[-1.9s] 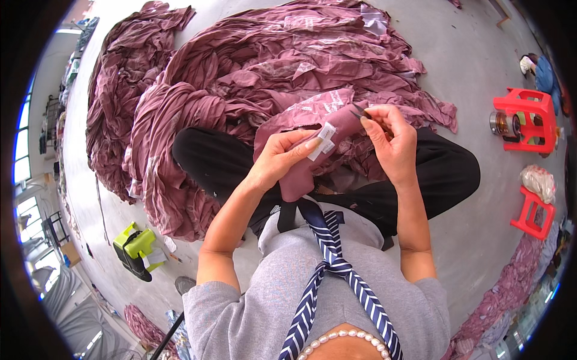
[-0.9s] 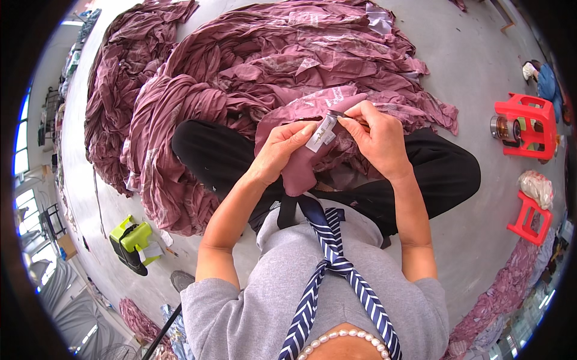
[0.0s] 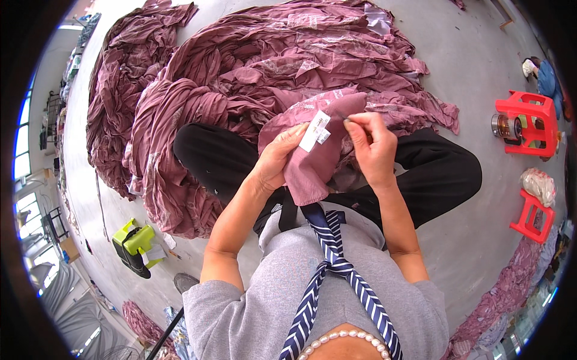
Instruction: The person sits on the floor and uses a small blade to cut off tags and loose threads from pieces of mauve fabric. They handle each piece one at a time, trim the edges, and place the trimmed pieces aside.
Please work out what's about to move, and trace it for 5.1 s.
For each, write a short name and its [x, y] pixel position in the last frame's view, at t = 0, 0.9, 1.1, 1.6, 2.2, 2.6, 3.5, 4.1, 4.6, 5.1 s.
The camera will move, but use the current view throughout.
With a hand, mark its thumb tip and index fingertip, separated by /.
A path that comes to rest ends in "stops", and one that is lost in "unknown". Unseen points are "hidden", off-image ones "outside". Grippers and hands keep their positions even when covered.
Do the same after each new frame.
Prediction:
small thread snips: [353, 122] [377, 104] [363, 110] [339, 122] [346, 136] [336, 149] [335, 149] [333, 150] [325, 139] [322, 150]
mauve patterned garment: [314, 146] [307, 136] [305, 138] [273, 126] [278, 116] [304, 129] [313, 136] [307, 142] stops
left hand: [299, 130]/[318, 122] [276, 122]/[292, 113] [271, 129]/[287, 119] [233, 112]/[246, 100] [222, 94]/[231, 86] [283, 132]/[290, 120] [329, 162]/[329, 161] [303, 144]/[303, 156] [298, 143]/[305, 150] [305, 146]/[310, 155]
right hand: [349, 122]/[356, 117] [354, 108]/[361, 96] [349, 86]/[350, 85] [326, 126]/[319, 127] [334, 136]/[338, 129] [347, 116]/[321, 127] [321, 196]/[314, 185] [315, 156]/[321, 145] [326, 143]/[330, 141] [322, 152]/[328, 148]

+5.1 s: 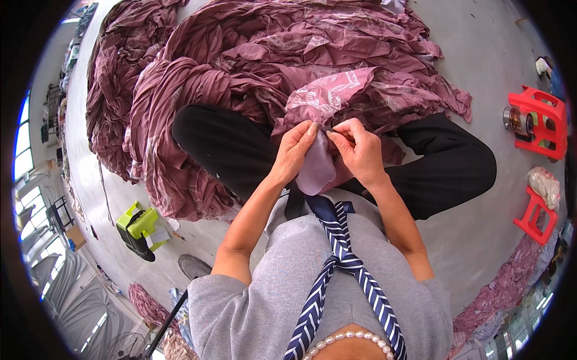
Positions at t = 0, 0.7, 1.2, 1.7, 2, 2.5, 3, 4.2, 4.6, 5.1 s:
small thread snips: [332, 131] [337, 127] [353, 115] [382, 120] [361, 130] [328, 146] [294, 162] [329, 91] [310, 104] [284, 108]
mauve patterned garment: [317, 121] [322, 118] [324, 120] [317, 127] [282, 131] [235, 137] [231, 146] [257, 154] [251, 163] [196, 183]
left hand: [314, 128]/[319, 137] [319, 134]/[312, 142] [319, 136]/[309, 146] [288, 122]/[297, 119] [208, 118]/[220, 102] [110, 176]/[113, 165] [122, 214]/[118, 216] [244, 87]/[249, 77] [231, 94]/[225, 91] [222, 127]/[229, 118]
right hand: [332, 135]/[339, 130] [334, 131]/[343, 128] [344, 120]/[344, 113] [376, 117]/[379, 119] [331, 135]/[334, 115] [310, 166]/[314, 129] [296, 166]/[290, 154] [304, 94]/[312, 78] [285, 111]/[290, 104] [276, 131]/[275, 119]

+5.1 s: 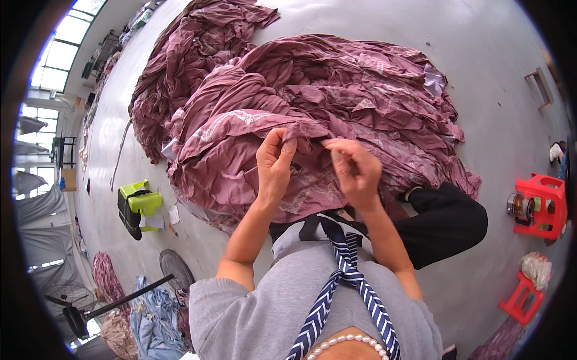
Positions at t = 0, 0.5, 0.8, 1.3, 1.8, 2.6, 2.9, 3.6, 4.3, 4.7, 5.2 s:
small thread snips: [342, 141] [323, 137] [330, 136] [323, 141] [352, 139] [333, 149] [335, 146] [333, 144] [380, 142] [377, 142] [374, 143]
mauve patterned garment: [252, 171] [249, 168] [248, 167] [251, 166] [284, 176] [286, 176] [288, 176] [294, 178] [274, 169] [280, 168] [290, 159]
left hand: [294, 137]/[299, 134] [297, 140]/[302, 137] [294, 137]/[298, 135] [306, 148]/[308, 146] [293, 143]/[294, 133] [294, 134]/[305, 134] [299, 133]/[309, 139] [308, 133]/[320, 142] [147, 129]/[132, 128] [329, 165]/[327, 157] [351, 151]/[347, 145]
right hand: [331, 155]/[334, 146] [324, 146]/[331, 131] [329, 144]/[337, 131] [327, 146]/[333, 135] [332, 140]/[332, 144] [334, 154]/[341, 143] [334, 151]/[342, 139] [329, 151]/[343, 140] [376, 139]/[374, 140] [382, 155]/[376, 164] [367, 148]/[371, 147]

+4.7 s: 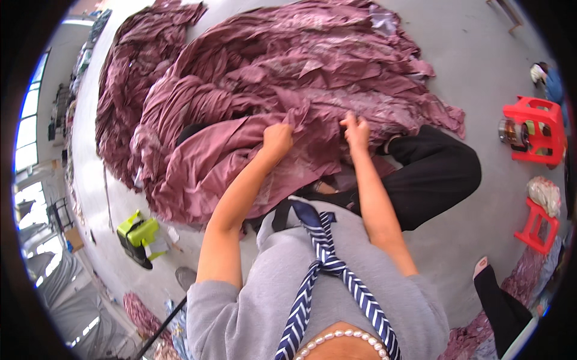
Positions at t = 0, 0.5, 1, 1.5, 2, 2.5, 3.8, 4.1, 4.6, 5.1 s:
small thread snips: [333, 103] [329, 105] [324, 107] [334, 105] [345, 104] hidden [392, 141] [421, 118] [409, 118] [398, 119]
mauve patterned garment: [243, 157] [246, 148] [310, 142] [312, 139] [319, 149] [332, 147] [262, 152] [261, 155] [259, 153] [259, 148]
left hand: [292, 139]/[289, 131] [308, 119]/[303, 114] [322, 93]/[322, 102] [322, 76]/[322, 85] [333, 84]/[333, 88] [345, 90]/[343, 88] [383, 87]/[384, 74] [384, 101]/[387, 88] [378, 115]/[377, 100] [377, 119]/[371, 102]
right hand: [347, 113]/[344, 124] [326, 111]/[331, 109] [323, 110]/[326, 99] [333, 109]/[342, 99] [343, 105]/[351, 98] [376, 91]/[375, 95] [391, 135]/[394, 126] [399, 117]/[413, 94] [426, 112]/[426, 109] [403, 123]/[406, 123]

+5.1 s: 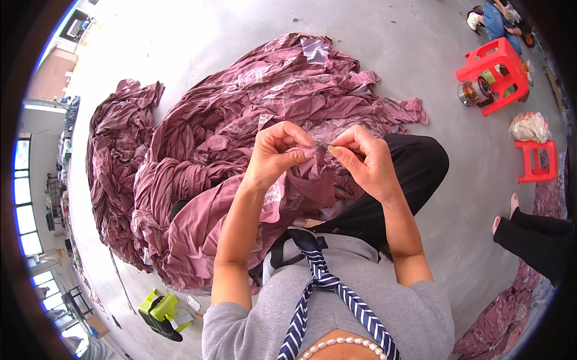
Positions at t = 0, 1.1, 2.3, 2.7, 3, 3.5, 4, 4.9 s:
small thread snips: [328, 147] [377, 130] [340, 139] [345, 140] [336, 141] [345, 141] [386, 120] [341, 135]
mauve patterned garment: [225, 211] [270, 202] [234, 211] [230, 210] [230, 211] [230, 211] [178, 226] [148, 225]
left hand: [310, 155]/[301, 143] [310, 128]/[321, 136] [304, 127]/[323, 132] [303, 126]/[320, 136] [308, 131]/[320, 148] [299, 131]/[315, 141] [77, 264]/[76, 254] [102, 258]/[99, 256]
right hand: [333, 149]/[338, 146] [353, 125]/[356, 132] [339, 143]/[349, 133] [339, 150]/[351, 134] [333, 149]/[346, 137] [323, 138]/[332, 135] [375, 108]/[374, 118] [329, 133]/[328, 139]

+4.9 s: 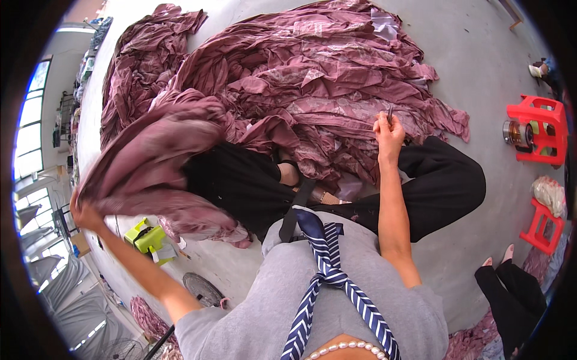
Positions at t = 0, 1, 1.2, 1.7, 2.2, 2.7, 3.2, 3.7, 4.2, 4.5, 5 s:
small thread snips: [389, 119] hidden hidden [386, 118] [387, 152] [408, 135] [376, 137] [382, 131] [364, 132] [375, 126] [393, 115]
mauve patterned garment: [153, 162] [186, 138] [185, 135] [165, 151] stops
mauve patterned garment: [329, 83] [329, 83] [349, 66] [340, 75] [326, 109] [328, 108] [329, 101] [328, 98] [317, 90] [318, 99] [326, 115]
left hand: [97, 193]/[94, 190] [168, 172]/[163, 165] [169, 171]/[166, 167] [177, 127]/[173, 119] [356, 139]/[357, 138] [357, 137]/[357, 141] [358, 140]/[355, 141] [347, 129]/[348, 128] [348, 134]/[346, 116] [329, 116]/[335, 124] [338, 135]/[346, 126]
right hand: [378, 113]/[375, 118] [379, 81]/[386, 67] [383, 72]/[384, 71] [367, 114]/[370, 116] [365, 144]/[372, 140] [390, 134]/[397, 126] [377, 141]/[385, 136] [361, 139]/[358, 130] [346, 131]/[352, 125] [360, 128]/[361, 130] [371, 114]/[372, 121]

